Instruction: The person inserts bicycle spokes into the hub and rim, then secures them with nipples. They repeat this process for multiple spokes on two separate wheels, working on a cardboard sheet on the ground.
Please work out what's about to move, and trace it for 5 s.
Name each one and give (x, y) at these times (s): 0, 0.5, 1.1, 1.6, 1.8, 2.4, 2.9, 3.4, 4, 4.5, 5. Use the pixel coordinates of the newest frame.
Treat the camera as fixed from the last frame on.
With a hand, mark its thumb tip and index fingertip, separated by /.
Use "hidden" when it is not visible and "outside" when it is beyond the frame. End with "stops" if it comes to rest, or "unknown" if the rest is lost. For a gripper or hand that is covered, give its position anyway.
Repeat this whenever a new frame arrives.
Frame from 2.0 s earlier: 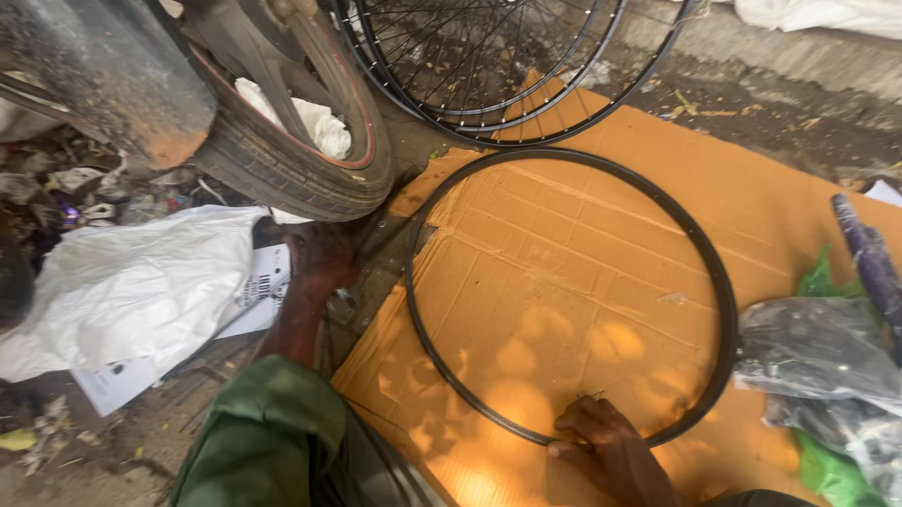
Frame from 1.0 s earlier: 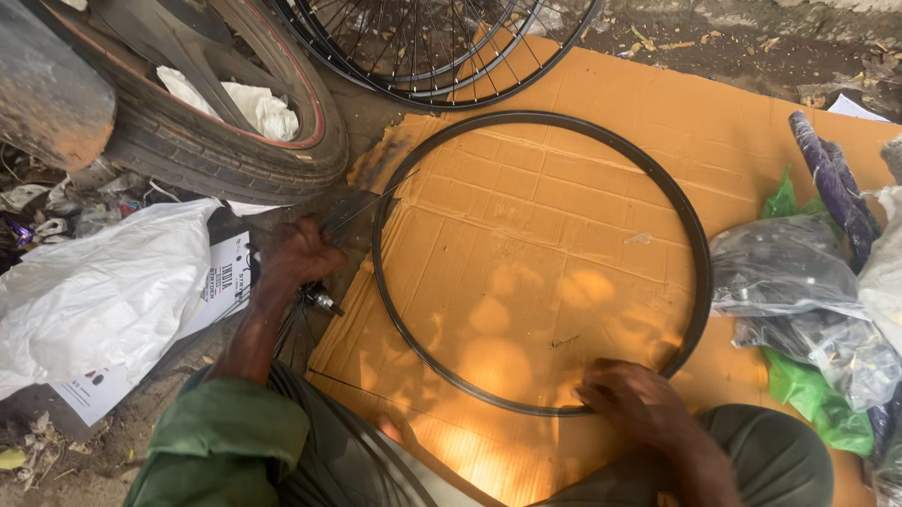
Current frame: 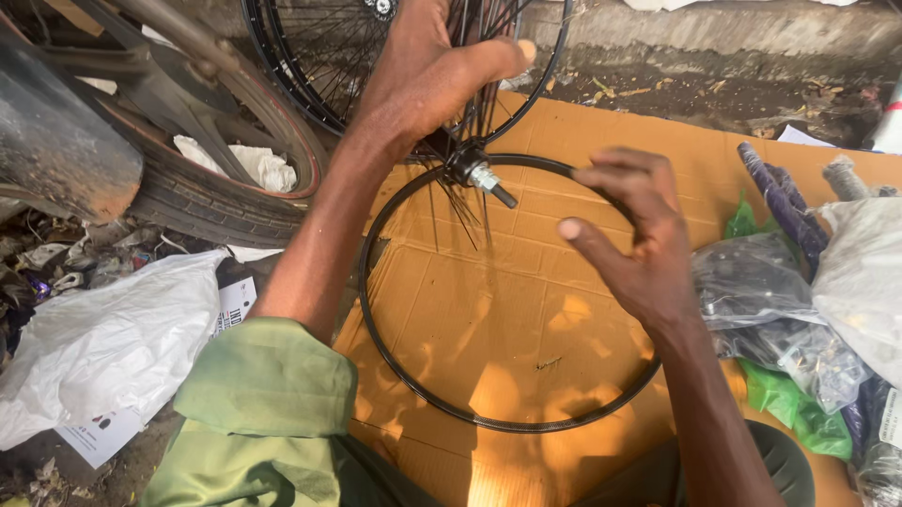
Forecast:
black wheel hub with spokes: (462, 163) (536, 178) (486, 229) (515, 215) (517, 219) (506, 226) stops
left hand: (519, 55)/(501, 25) (668, 12)/outside (457, 157)/(463, 166) (469, 197)/(474, 201) (483, 200)/(488, 207) (519, 268)/(520, 267) (517, 274)/(518, 284) (499, 242)/(500, 244) (527, 246)/(528, 245) (514, 246)/(510, 248) (490, 248)/(486, 231)
right hand: (566, 238)/(582, 190) (508, 253)/(485, 192) (542, 366)/(536, 380) (530, 318)/(532, 332) (529, 317)/(530, 327) (527, 325)/(520, 330) (539, 323)/(525, 322) (529, 326)/(516, 332) (565, 294)/(575, 282) (557, 319)/(549, 299) (565, 314)/(550, 294)

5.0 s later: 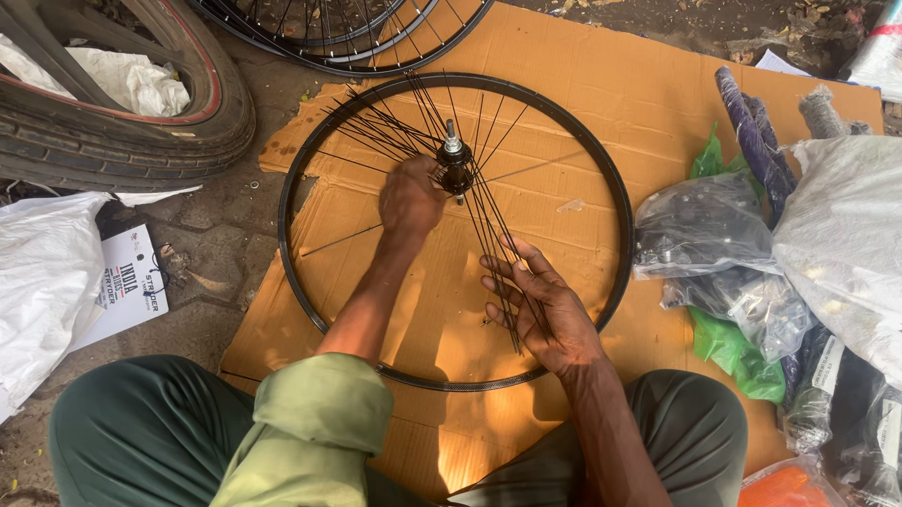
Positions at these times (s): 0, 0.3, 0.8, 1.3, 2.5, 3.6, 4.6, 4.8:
black bicycle rim: (455, 231) (455, 231) (455, 231) (455, 231) (446, 227) (439, 218) stops
left hand: (439, 184)/(435, 164) (486, 188)/(462, 195) (433, 183)/(443, 187) (470, 185)/(464, 205) (569, 201)/(534, 209) (591, 219)/(592, 258) (604, 221)/(615, 246) (605, 221)/(617, 246)
right hand: (520, 263)/(505, 240) (515, 265)/(501, 241) (516, 264)/(500, 242) (509, 266)/(489, 260) (601, 298)/(621, 291) (700, 258)/(640, 257) (708, 252)/(628, 240) (705, 252)/(629, 240)

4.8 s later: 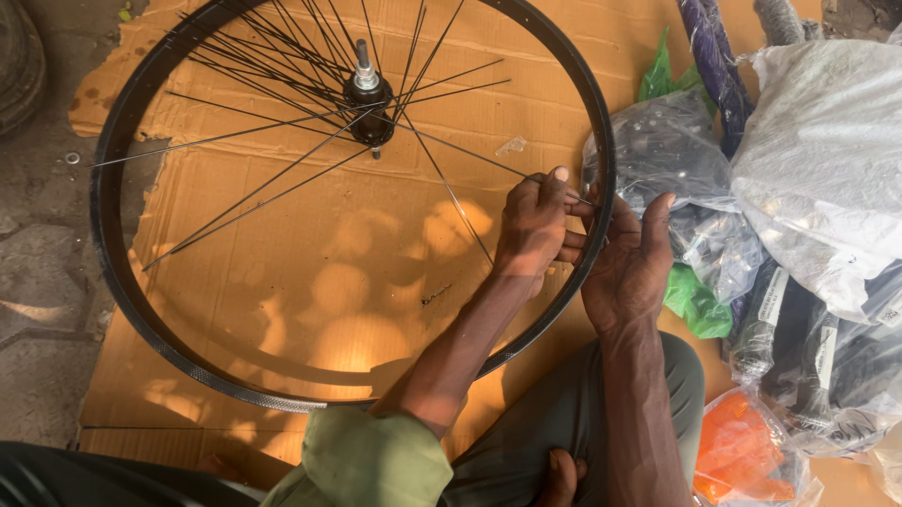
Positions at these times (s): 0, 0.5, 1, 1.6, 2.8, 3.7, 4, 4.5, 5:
black wheel hub with spokes: (368, 108) (371, 116) (390, 113) (385, 120) (384, 117) (382, 120) (386, 114) stops
clear bag of orange reflectors: (741, 451) (741, 451) (769, 466) (840, 504) stops
handful of silver spoke nipples: hidden hidden outside outside hidden (770, 410) (629, 259) (629, 266) (618, 253)
right hand: (680, 201)/(587, 189) (664, 219)/(621, 205) (785, 453)/(777, 432) (840, 492)/(846, 467) (656, 491)/(653, 476) (768, 401)/(759, 389) (632, 224)/(629, 217) (620, 224)/(620, 215) (611, 216)/(610, 205)

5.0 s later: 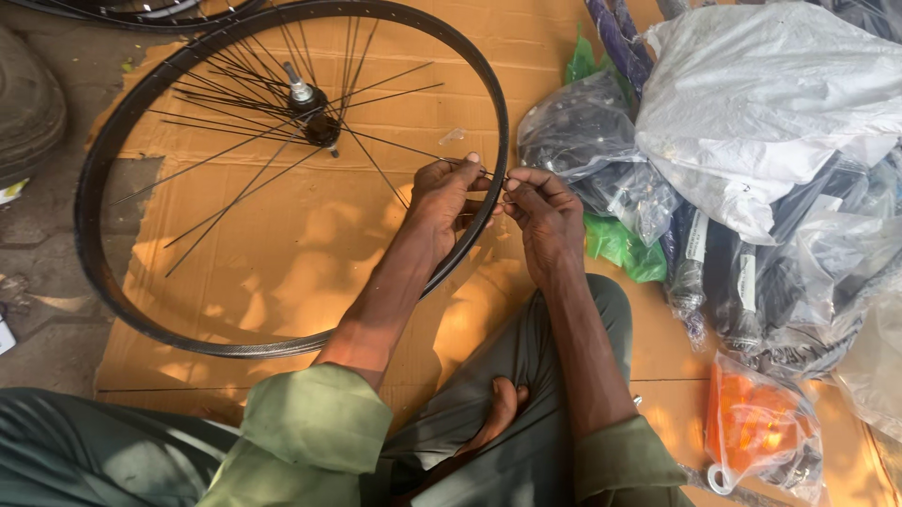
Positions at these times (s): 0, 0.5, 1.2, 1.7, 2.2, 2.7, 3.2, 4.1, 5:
handful of silver spoke nipples: (516, 211) (525, 210) (517, 219) (508, 224) (501, 230) (505, 220) (515, 223) (507, 251) (499, 266)
left hand: (476, 154)/(479, 174) (481, 163)/(482, 182) (474, 160)/(477, 182) (445, 197)/(402, 178) (455, 231)/(449, 234) (456, 216)/(450, 219) (471, 211)/(467, 218) (471, 193)/(462, 203) (469, 195)/(460, 205)
right hand: (516, 185)/(515, 175) (524, 170)/(515, 179) (520, 171)/(514, 175) (529, 171)/(492, 183) (522, 177)/(491, 182) (522, 179)/(505, 165) (534, 192)/(517, 186) (511, 230)/(502, 225) (504, 242)/(504, 236)

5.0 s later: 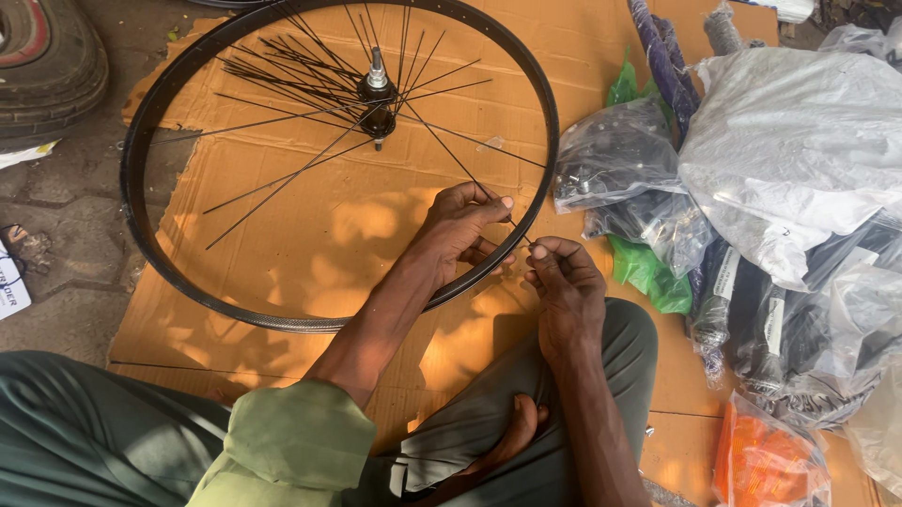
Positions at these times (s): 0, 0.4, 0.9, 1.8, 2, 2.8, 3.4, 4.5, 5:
handful of silver spoke nipples: (538, 275) (541, 274) (534, 268) (539, 264) (536, 270) (526, 273) (534, 239) (545, 223) (545, 223)
left hand: (510, 199)/(498, 208) (509, 199)/(497, 209) (513, 201)/(499, 210) (512, 202)/(501, 210) (509, 201)/(498, 209) (505, 198)/(496, 205) (430, 158)/(415, 139) (397, 134)/(405, 140) (404, 142)/(406, 141)
right hand: (541, 250)/(542, 244) (538, 251)/(538, 242) (541, 234)/(536, 233) (547, 241)/(538, 231) (530, 252)/(538, 232) (541, 237)/(536, 233) (504, 243)/(516, 222) (517, 236)/(525, 203) (516, 235)/(525, 203)

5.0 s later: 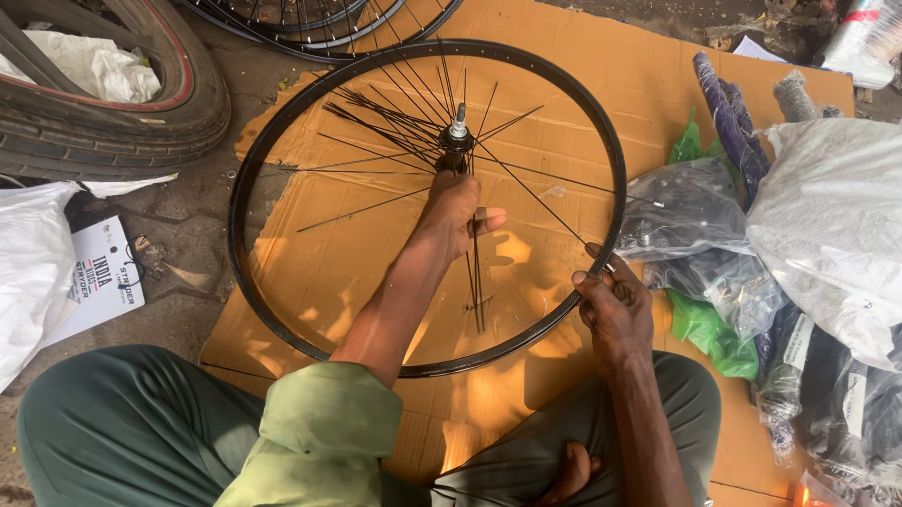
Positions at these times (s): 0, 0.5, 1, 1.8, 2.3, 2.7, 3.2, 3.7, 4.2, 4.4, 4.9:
handful of silver spoke nipples: (607, 272) (609, 270) (610, 267) (623, 309) (612, 305) (616, 303) (627, 301) (622, 296) (608, 295) (612, 295) (616, 293)
left hand: (475, 186)/(476, 185) (454, 185)/(459, 191) (503, 237)/(480, 203) (572, 231)/(573, 240) (582, 251)/(573, 263) (573, 259)/(563, 259) (579, 252)/(576, 260) (581, 249)/(576, 252) (590, 243)/(575, 247) (592, 241)/(577, 245) (596, 246)/(580, 252)
right hand: (578, 281)/(587, 250) (577, 279)/(587, 248) (578, 275)/(585, 244) (636, 289)/(624, 279) (620, 268)/(611, 264) (627, 273)/(618, 268) (643, 273)/(635, 271) (636, 271)/(632, 267) (616, 275)/(617, 264) (618, 275)/(618, 264) (627, 255)/(614, 252)

